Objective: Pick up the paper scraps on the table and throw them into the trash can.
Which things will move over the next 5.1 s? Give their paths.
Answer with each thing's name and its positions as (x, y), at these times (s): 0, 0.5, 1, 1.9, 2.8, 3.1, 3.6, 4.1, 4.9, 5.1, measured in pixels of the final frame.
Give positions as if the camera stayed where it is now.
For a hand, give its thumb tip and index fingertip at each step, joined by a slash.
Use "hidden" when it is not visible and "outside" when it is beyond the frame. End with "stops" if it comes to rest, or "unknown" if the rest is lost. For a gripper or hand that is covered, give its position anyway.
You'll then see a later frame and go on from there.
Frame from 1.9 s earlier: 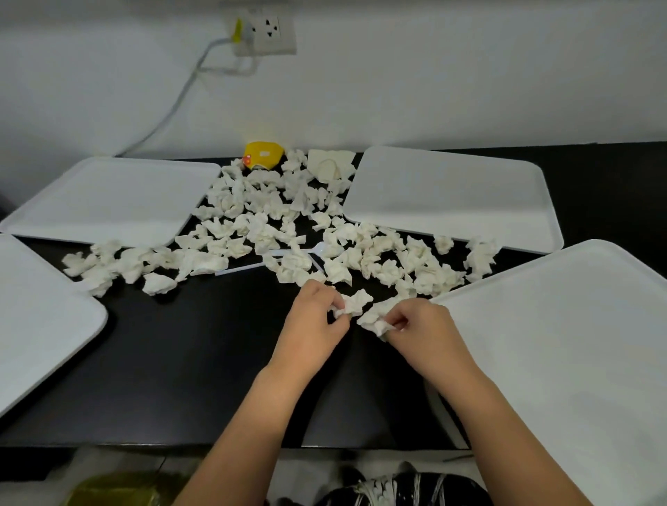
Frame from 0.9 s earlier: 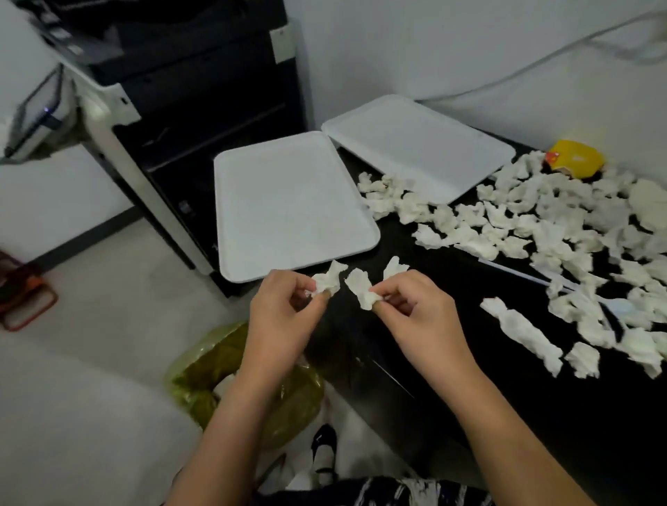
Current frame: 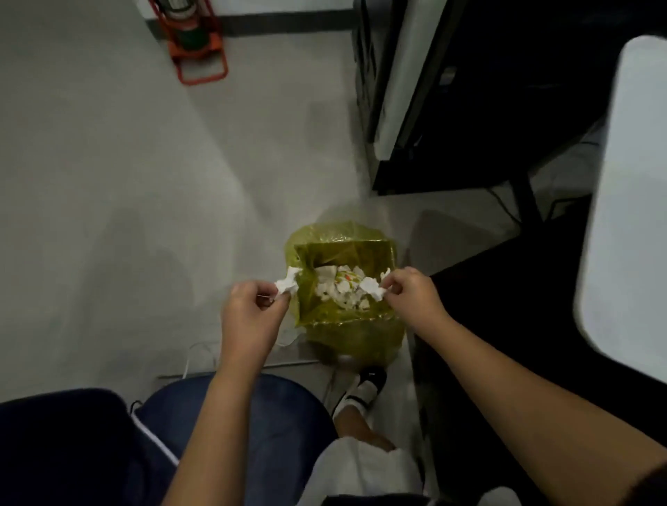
crumpled white paper scrap: (289, 281) (317, 274) hidden hidden hidden hidden hidden hidden hidden hidden
long crumpled white paper scrap: outside outside outside outside outside outside outside (448, 387) (333, 266) hidden
crumpled white paper scrap: hidden hidden hidden hidden outside outside outside (485, 392) (374, 267) hidden
left hand: (289, 289)/(280, 295) (313, 282)/(310, 283) (334, 281)/(328, 269) (625, 390)/(659, 377) outside outside outside (469, 401)/(474, 401) (342, 263)/(334, 249) (337, 263)/(336, 248)
right hand: (388, 292)/(381, 287) (382, 275)/(376, 263) (396, 286)/(387, 275) outside outside outside outside (552, 463)/(532, 445) (389, 274)/(383, 255) (394, 278)/(385, 258)

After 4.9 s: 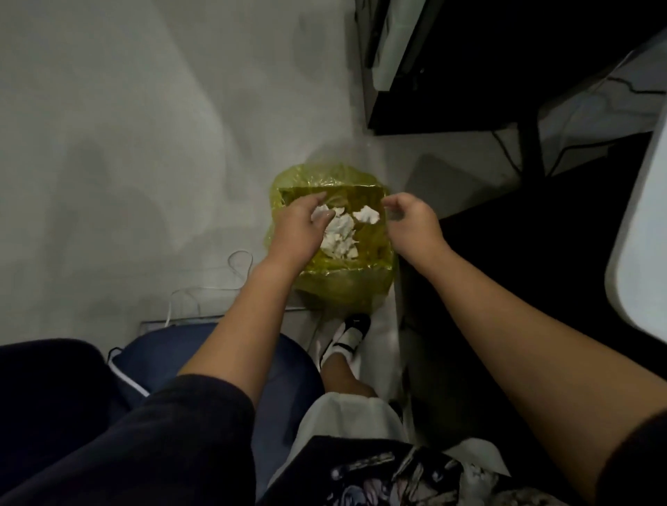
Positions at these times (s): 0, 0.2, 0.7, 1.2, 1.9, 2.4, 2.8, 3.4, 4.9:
crumpled white paper scrap: hidden hidden hidden hidden hidden outside outside outside (303, 217)
crumpled white paper scrap: hidden hidden hidden hidden hidden outside outside outside (379, 219)
left hand: (331, 209)/(323, 192) (326, 209)/(325, 192) (354, 218)/(358, 199) outside outside outside outside outside (311, 228)/(306, 219)
right hand: (384, 223)/(378, 201) (388, 227)/(379, 205) (417, 232)/(403, 199) outside outside outside outside outside (399, 225)/(401, 213)

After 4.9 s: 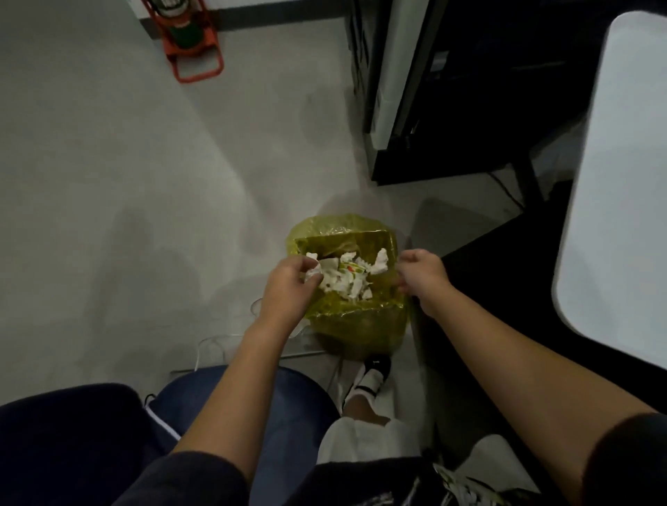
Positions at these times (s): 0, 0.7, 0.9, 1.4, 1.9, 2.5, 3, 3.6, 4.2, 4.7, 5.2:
crumpled white paper scrap: hidden hidden hidden hidden outside outside (662, 282) (321, 261) hidden hidden hidden
crumpled white paper scrap: hidden hidden hidden hidden outside outside outside (403, 267) hidden hidden hidden
left hand: (320, 272)/(316, 264) (364, 234)/(367, 220) (443, 211)/(461, 195) outside outside outside outside (334, 258)/(319, 237) (342, 256)/(336, 244) (440, 218)/(448, 199) outside
right hand: (396, 265)/(398, 254) (409, 261)/(402, 247) (493, 253)/(479, 230) outside outside outside outside (429, 267)/(415, 260) (420, 255)/(402, 242) (534, 257)/(510, 231) outside

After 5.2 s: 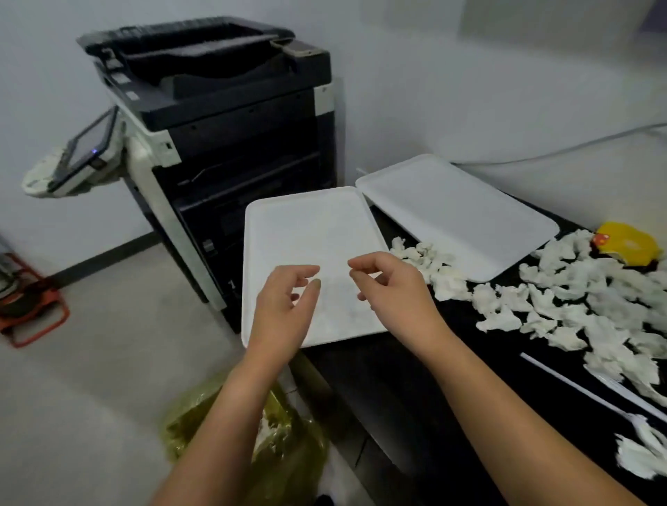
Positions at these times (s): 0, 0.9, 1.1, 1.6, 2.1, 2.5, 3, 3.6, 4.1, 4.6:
crumpled white paper scrap: (415, 277) (418, 276) (415, 266) (279, 274) (132, 377) hidden hidden hidden hidden hidden
crumpled white paper scrap: (450, 286) (444, 285) (450, 276) (322, 281) (165, 385) hidden hidden hidden hidden hidden
crumpled white paper scrap: (399, 248) (399, 248) (399, 248) (399, 248) (399, 248) (399, 248) (399, 248) (399, 248) (401, 248) (394, 231)
crumpled white paper scrap: hidden hidden hidden (424, 270) (424, 270) (424, 270) (424, 270) (424, 274) (424, 278) (428, 243)
left hand: (316, 278)/(323, 266) (421, 278)/(418, 267) (420, 271)/(416, 258) (288, 279)/(279, 265) (144, 375)/(134, 371) (154, 393)/(145, 385) (167, 297)/(168, 288) (357, 239)/(363, 232) (402, 249)/(408, 234) (386, 224)/(396, 218)
right hand: (354, 268)/(343, 261) (462, 284)/(448, 283) (464, 275)/(452, 272) (333, 276)/(324, 275) (178, 369)/(171, 371) (185, 362)/(177, 354) (197, 286)/(185, 280) (403, 248)/(397, 240) (430, 278)/(422, 270) (429, 243)/(424, 234)

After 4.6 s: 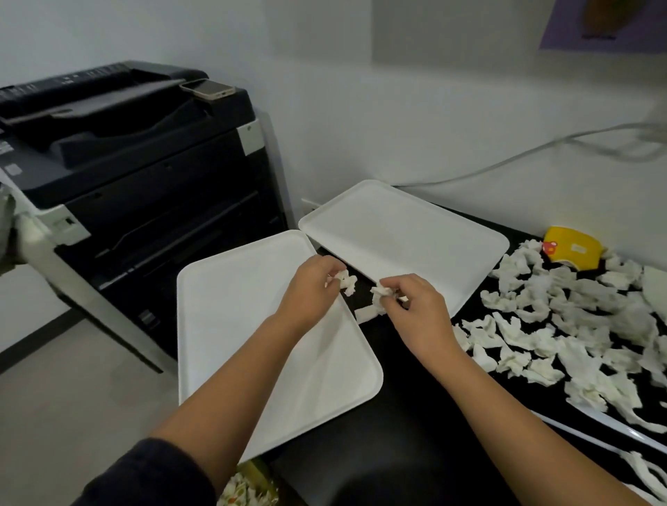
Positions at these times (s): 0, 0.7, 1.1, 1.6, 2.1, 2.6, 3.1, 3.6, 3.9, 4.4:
crumpled white paper scrap: (345, 282) (72, 435) outside hidden hidden hidden hidden hidden hidden hidden
crumpled white paper scrap: (382, 295) (69, 463) (125, 502) hidden hidden hidden hidden hidden hidden hidden
crumpled white paper scrap: (369, 311) (369, 311) (369, 311) (369, 311) (369, 311) (387, 302) (377, 297) (117, 376) (76, 462) (161, 484)
crumpled white paper scrap: (415, 337) (415, 337) (415, 337) (415, 337) (415, 337) (412, 340) (394, 324) (129, 415) (83, 497) (176, 488)
left hand: (335, 276)/(345, 267) (61, 447)/(56, 425) outside (75, 498)/(75, 484) (168, 321)/(172, 310) (387, 311)/(393, 290) (377, 301)/(385, 295) (119, 385)/(127, 361) (65, 480)/(81, 451) (146, 499)/(138, 484)
right hand: (383, 294)/(376, 284) (74, 456)/(65, 443) (131, 495)/(127, 489) (110, 494)/(103, 479) (207, 333)/(197, 315) (415, 348)/(407, 323) (404, 326)/(385, 315) (139, 404)/(122, 397) (94, 488)/(83, 493) (181, 477)/(176, 469)

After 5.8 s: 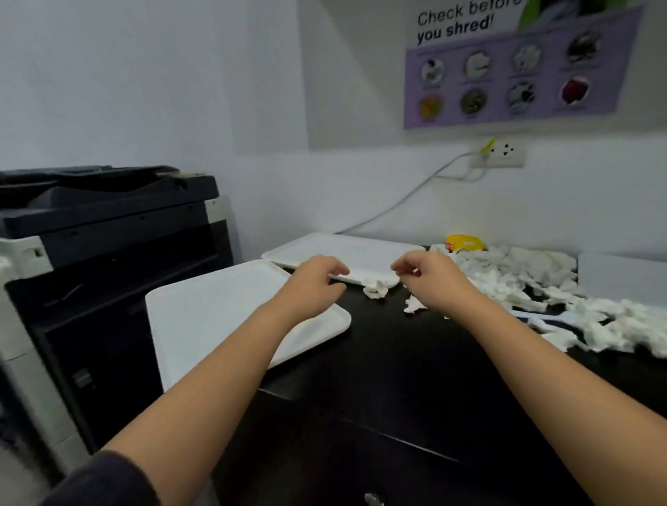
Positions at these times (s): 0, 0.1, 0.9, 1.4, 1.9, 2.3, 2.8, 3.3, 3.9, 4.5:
crumpled white paper scrap: (375, 290) (375, 290) (361, 284) (224, 297) outside outside hidden hidden hidden hidden
crumpled white paper scrap: (415, 305) (415, 305) (401, 298) (249, 303) outside outside hidden hidden hidden hidden
left hand: (339, 283)/(349, 271) (361, 283)/(368, 269) (351, 274)/(360, 274) (211, 286)/(220, 285) outside outside outside (72, 407)/(96, 389) (413, 294)/(425, 287) (406, 280)/(408, 272)
right hand: (405, 274)/(390, 269) (425, 285)/(409, 277) (409, 289)/(401, 291) (253, 284)/(244, 289) (41, 502)/outside outside outside (195, 376)/(180, 369) (495, 309)/(485, 300) (487, 318)/(472, 317)

